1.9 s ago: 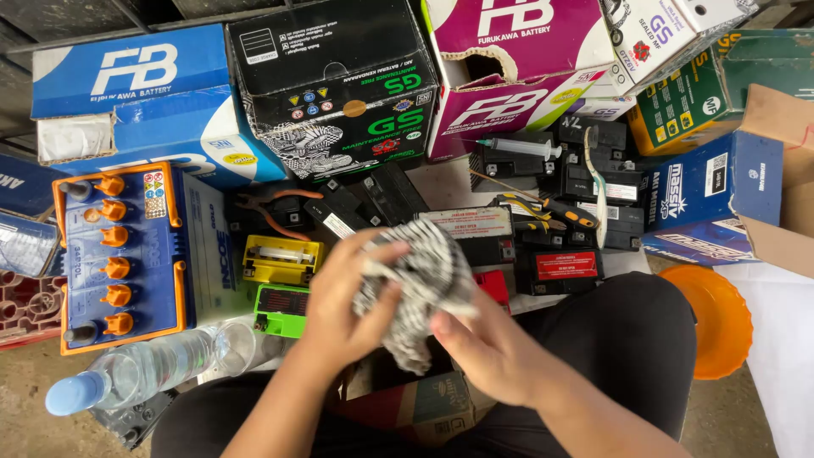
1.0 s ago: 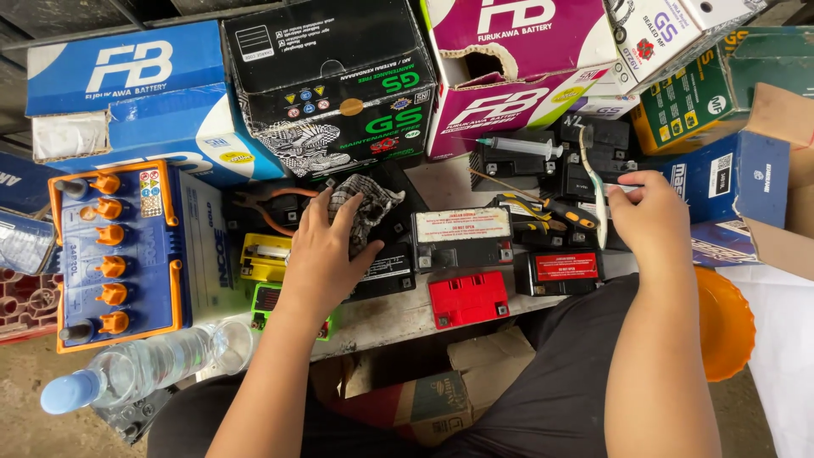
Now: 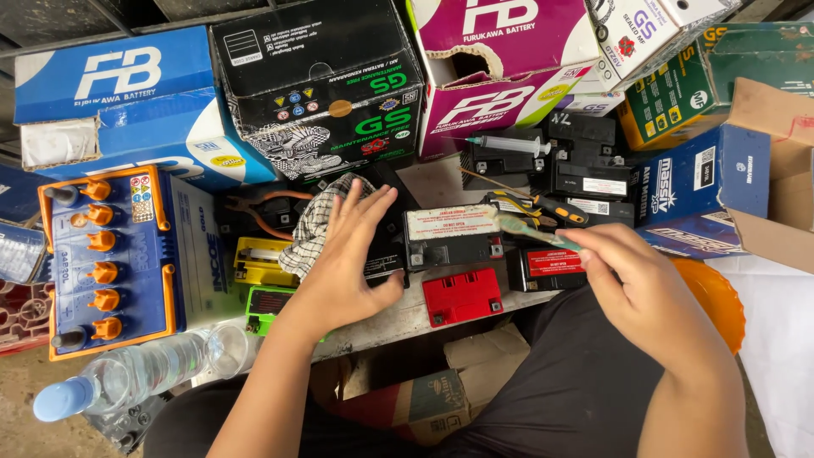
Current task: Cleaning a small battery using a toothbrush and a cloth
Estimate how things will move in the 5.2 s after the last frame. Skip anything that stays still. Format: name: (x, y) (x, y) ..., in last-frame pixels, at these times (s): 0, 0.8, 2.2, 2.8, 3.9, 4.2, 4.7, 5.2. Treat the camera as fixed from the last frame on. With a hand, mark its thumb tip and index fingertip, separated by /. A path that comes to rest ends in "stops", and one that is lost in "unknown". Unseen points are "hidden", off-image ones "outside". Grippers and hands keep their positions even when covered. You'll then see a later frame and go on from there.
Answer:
green and white toothbrush: (549, 238) (545, 243) (540, 240) (539, 238) (552, 242) (534, 257) (529, 263) (541, 261)
left hand: (395, 278)/(396, 194) (435, 280)/(420, 209) (431, 283)/(414, 209) stops
right hand: (586, 263)/(567, 238) (587, 265)/(557, 245) (582, 254)/(548, 230) (565, 244)/(537, 232) (580, 247)/(554, 232) (558, 266)/(534, 247) (548, 270)/(526, 250) (555, 265)/(536, 246)

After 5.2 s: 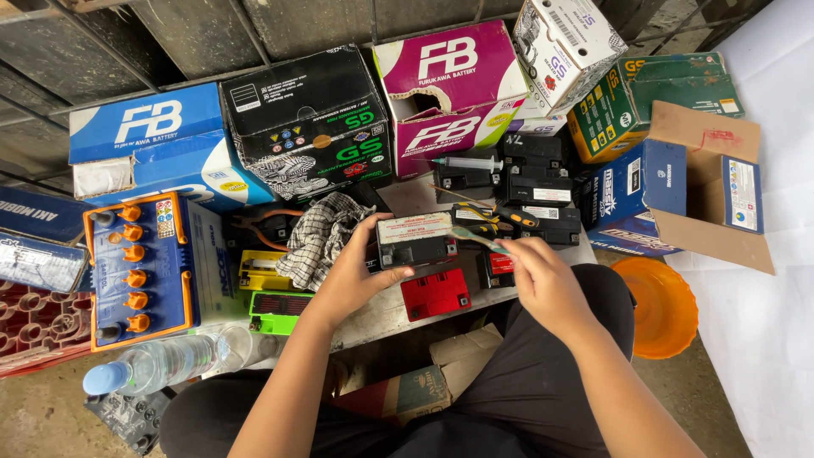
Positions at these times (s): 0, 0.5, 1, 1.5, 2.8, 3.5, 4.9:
green and white toothbrush: (490, 244) (499, 239) (495, 245) (495, 248) (486, 247) (471, 263) (494, 259)
right hand: (515, 257)/(499, 242) (528, 254)/(512, 239) (525, 261)/(509, 246) (523, 263)/(507, 251) (500, 272)/(481, 269) (484, 288)/(461, 281) (524, 277)/(507, 263)

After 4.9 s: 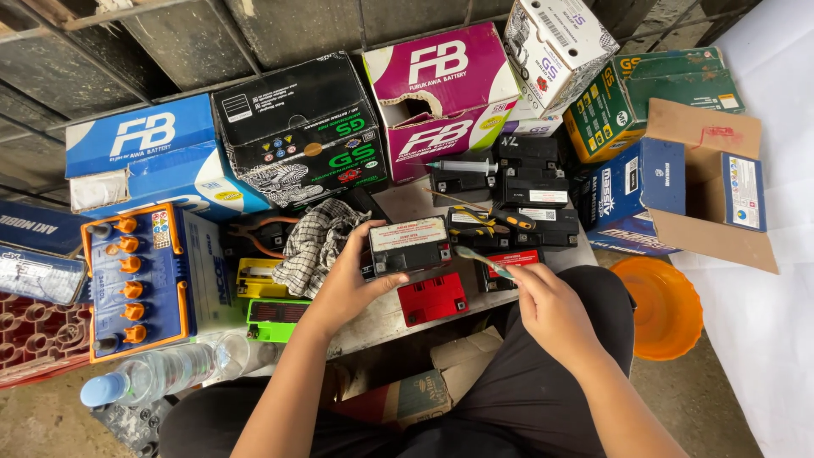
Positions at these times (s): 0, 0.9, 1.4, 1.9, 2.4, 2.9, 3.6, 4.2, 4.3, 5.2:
green and white toothbrush: (491, 265) (472, 279) (442, 274) (418, 293) (427, 297) (428, 296) (433, 297) (434, 300) (434, 300) (421, 294)
left hand: (407, 283)/(383, 224) (404, 284)/(382, 223) (404, 284)/(381, 224) (401, 286)/(378, 227) (408, 285)/(374, 232) (413, 286)/(375, 234) (415, 288)/(378, 234) (414, 288)/(376, 235) (413, 291)/(377, 234) (391, 313)/(361, 266)
right hand: (522, 283)/(504, 268) (502, 307)/(490, 275) (477, 309)/(458, 275) (451, 336)/(431, 299) (458, 353)/(442, 309) (463, 354)/(445, 308) (466, 352)/(449, 310) (472, 357)/(451, 313) (471, 349)/(451, 311) (446, 333)/(432, 303)

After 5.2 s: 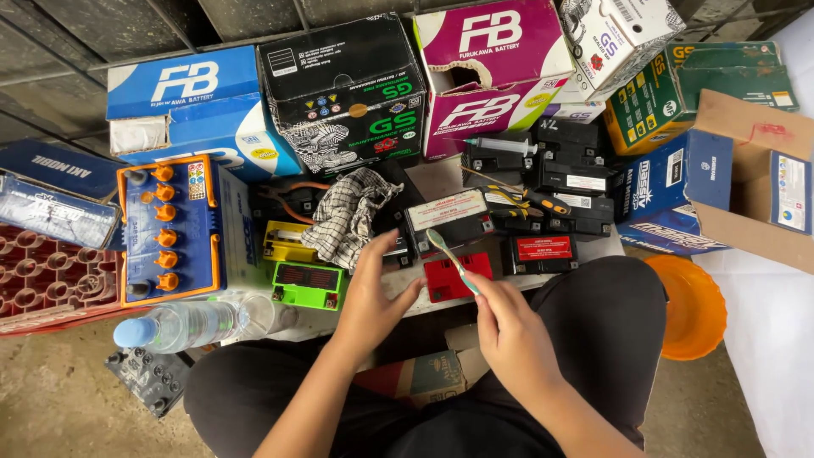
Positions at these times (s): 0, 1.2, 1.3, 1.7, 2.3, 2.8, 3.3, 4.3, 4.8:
green and white toothbrush: (457, 265) (454, 276) (459, 279) (457, 284) (469, 256) (520, 230) (528, 243) (522, 212) (521, 213)
left hand: (421, 283)/(396, 234) (425, 263)/(403, 209) (426, 262)/(403, 209) (426, 264)/(405, 210) stops
right hand: (479, 305)/(469, 274) (465, 328)/(458, 296) (470, 329)/(463, 297) (466, 337)/(459, 305) (493, 301)/(481, 269) (537, 273)/(528, 242) (547, 274)/(533, 249) (568, 201)/(542, 200) (566, 197)/(538, 196)

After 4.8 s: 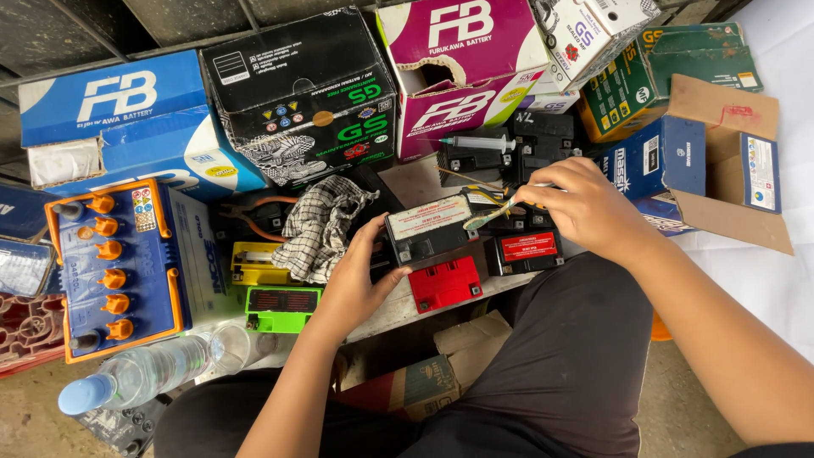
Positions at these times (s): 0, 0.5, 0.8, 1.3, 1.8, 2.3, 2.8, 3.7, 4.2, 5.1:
green and white toothbrush: (501, 211) (512, 220) (510, 225) (507, 228) (506, 227) (512, 225) (526, 226) (520, 221) (521, 224) (519, 155)
right hand: (546, 192)/(517, 193) (550, 221)/(525, 210) (548, 234)/(522, 223) (551, 236)/(523, 229) (542, 231)/(518, 224) (549, 227)/(524, 222) (562, 225)/(536, 222) (560, 229)/(543, 215) (564, 225)/(541, 220) (516, 183)/(517, 166)

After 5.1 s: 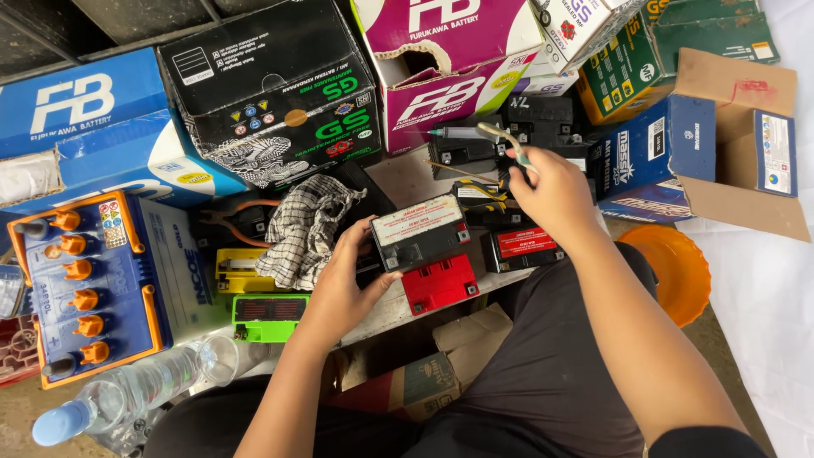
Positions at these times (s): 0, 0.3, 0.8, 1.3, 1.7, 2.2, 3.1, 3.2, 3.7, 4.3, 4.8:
green and white toothbrush: (513, 144) (495, 137) (487, 133) (516, 124) (490, 136) (493, 135) (467, 268) (470, 272) (445, 281) (441, 294) (440, 281)
right hand: (510, 174)/(511, 155) (498, 157)/(505, 147) (490, 152)/(496, 147) (516, 155)/(511, 145) (492, 163)/(497, 147) (493, 156)/(497, 151) (473, 286)/(457, 294) (479, 292)/(458, 280) (464, 306)/(461, 267) (459, 329)/(454, 299) (467, 315)/(456, 289)

